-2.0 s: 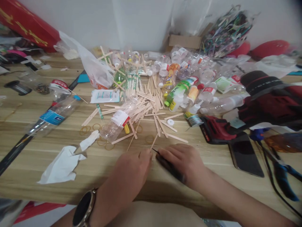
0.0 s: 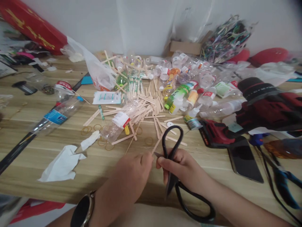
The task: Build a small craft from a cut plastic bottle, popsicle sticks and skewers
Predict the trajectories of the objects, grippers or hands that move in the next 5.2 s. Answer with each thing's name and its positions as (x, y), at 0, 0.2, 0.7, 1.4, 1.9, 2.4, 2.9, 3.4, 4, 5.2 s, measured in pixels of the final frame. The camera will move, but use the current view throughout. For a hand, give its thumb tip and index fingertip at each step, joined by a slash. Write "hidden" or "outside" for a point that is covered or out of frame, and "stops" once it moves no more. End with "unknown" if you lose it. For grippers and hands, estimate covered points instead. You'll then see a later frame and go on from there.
black-handled scissors: (173, 172) (171, 176) (173, 178) (178, 174) (182, 160) (174, 165) (173, 165) (178, 172) (178, 168) (173, 186)
wooden popsicle stick: (154, 151) (155, 152) (155, 153) (156, 149) (146, 138) (152, 145) (153, 149) (160, 157) (162, 153) (156, 150)
left hand: (141, 163)/(146, 169) (147, 165)/(150, 172) (147, 164)/(150, 172) (143, 161)/(151, 167) (148, 140)/(151, 159) (146, 149)/(146, 171) (149, 157)/(151, 171) (141, 173)/(151, 176) (148, 167)/(153, 172) (148, 157)/(154, 166)
right hand: (156, 157)/(158, 171) (165, 164)/(159, 161) (165, 165)/(159, 162) (158, 153)/(157, 173) (170, 143)/(165, 160) (158, 162)/(163, 175) (159, 160)/(161, 170) (165, 165)/(166, 182) (163, 162)/(166, 178) (168, 165)/(162, 157)

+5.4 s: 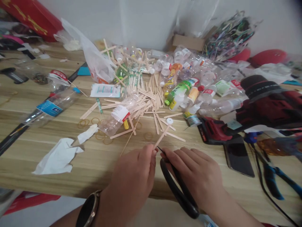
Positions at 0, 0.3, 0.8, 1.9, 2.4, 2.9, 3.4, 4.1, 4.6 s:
black-handled scissors: (174, 178) (174, 179) (175, 180) (177, 167) (173, 158) (175, 156) (175, 162) (179, 173) (173, 175)
wooden popsicle stick: (157, 144) (157, 145) (159, 147) (161, 140) (158, 139) (158, 137) (157, 136) (157, 147) (156, 149)
left hand: (150, 151)/(154, 162) (151, 152)/(156, 160) (152, 157)/(157, 160) (148, 154)/(155, 158) (149, 150)/(152, 154) (149, 148)/(152, 147) (147, 146)/(152, 145) (151, 154)/(155, 168) (150, 156)/(150, 167)
right hand: (170, 159)/(162, 151) (171, 159)/(163, 151) (172, 161)/(165, 153) (169, 150)/(166, 156) (165, 147)/(164, 157) (161, 145)/(164, 160) (157, 143)/(160, 160) (175, 161)/(165, 156) (178, 163)/(164, 153)

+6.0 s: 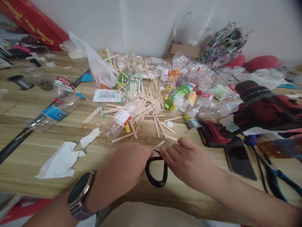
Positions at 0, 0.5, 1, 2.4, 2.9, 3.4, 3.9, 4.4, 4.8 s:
black-handled scissors: (159, 164) (175, 161) (173, 153) (173, 176) (186, 174) (166, 168) (172, 168) stops
wooden popsicle stick: (156, 147) (157, 144) (158, 141) (144, 134) (159, 148) (162, 154) (158, 157) (157, 154) (157, 152)
left hand: (149, 158)/(148, 166) (150, 145)/(153, 143) (152, 149)/(156, 154) (141, 136)/(144, 144) (157, 148)/(154, 157) (158, 153)/(157, 164) (150, 160)/(151, 168) (150, 155)/(151, 164) (151, 150)/(149, 157)
right hand: (167, 152)/(163, 154) (160, 147)/(165, 169) (164, 151)/(161, 154) (174, 160)/(165, 156) (170, 165)/(165, 165) (172, 156)/(171, 161) (163, 160)/(159, 156) (156, 156)/(154, 162) (226, 152)/(225, 154)

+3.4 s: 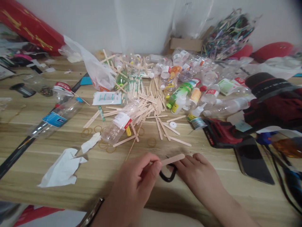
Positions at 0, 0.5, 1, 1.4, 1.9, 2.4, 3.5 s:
wooden popsicle stick: (165, 162) (161, 162) (160, 158) (160, 156) (160, 159) (166, 170) (158, 176)
smartphone: (253, 161) (253, 161) (253, 161) (253, 161) (256, 161) (300, 176) (270, 169)
left hand: (161, 162)/(160, 172) (153, 166)/(155, 174) (153, 161)/(154, 170) (153, 155)/(152, 162) (151, 157)/(152, 167) (156, 166)/(156, 177) (153, 173)/(150, 184)
right hand: (177, 161)/(176, 165) (166, 166)/(162, 162) (159, 161)/(157, 168) (237, 155)/(235, 156) (255, 153)/(263, 164) outside/(299, 153) (296, 158)/(266, 162)

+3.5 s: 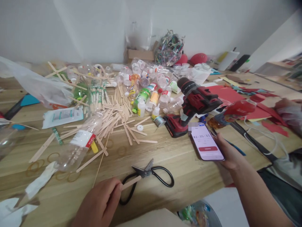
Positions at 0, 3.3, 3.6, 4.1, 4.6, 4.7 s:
wooden popsicle stick: (127, 184) hidden (126, 183) (122, 178) (126, 173) (125, 176)
smartphone: (206, 143) hidden (196, 143) stops

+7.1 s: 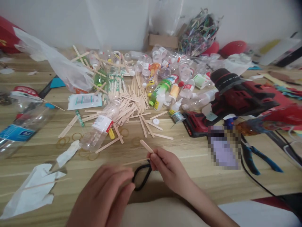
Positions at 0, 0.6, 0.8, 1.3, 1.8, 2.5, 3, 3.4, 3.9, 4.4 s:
wooden popsicle stick: (151, 151) (147, 151) (148, 151) (145, 151) (143, 154) (145, 161) (147, 157) (147, 160) (145, 169) (143, 165)
long bamboo skewer: (90, 173) (99, 191) (93, 199) (94, 202) (95, 201) (94, 205) (97, 198) (91, 209) (144, 174) (148, 164)
left hand: (131, 184)/(135, 179) (127, 170)/(138, 162) (126, 171)/(138, 164) (129, 171)/(139, 164) (131, 169)/(139, 168) (136, 171)/(143, 176) (133, 171)/(143, 167) (138, 169)/(145, 175) (141, 174)/(138, 193) (142, 168)/(142, 182)
right hand: (151, 152)/(151, 164) (149, 155)/(143, 161) (148, 155)/(141, 158) (147, 157)/(138, 155) (146, 158)/(139, 154) (148, 165)/(135, 162) (147, 161)/(134, 159) (147, 165)/(134, 159) (146, 175)/(135, 187) (146, 171)/(131, 159)

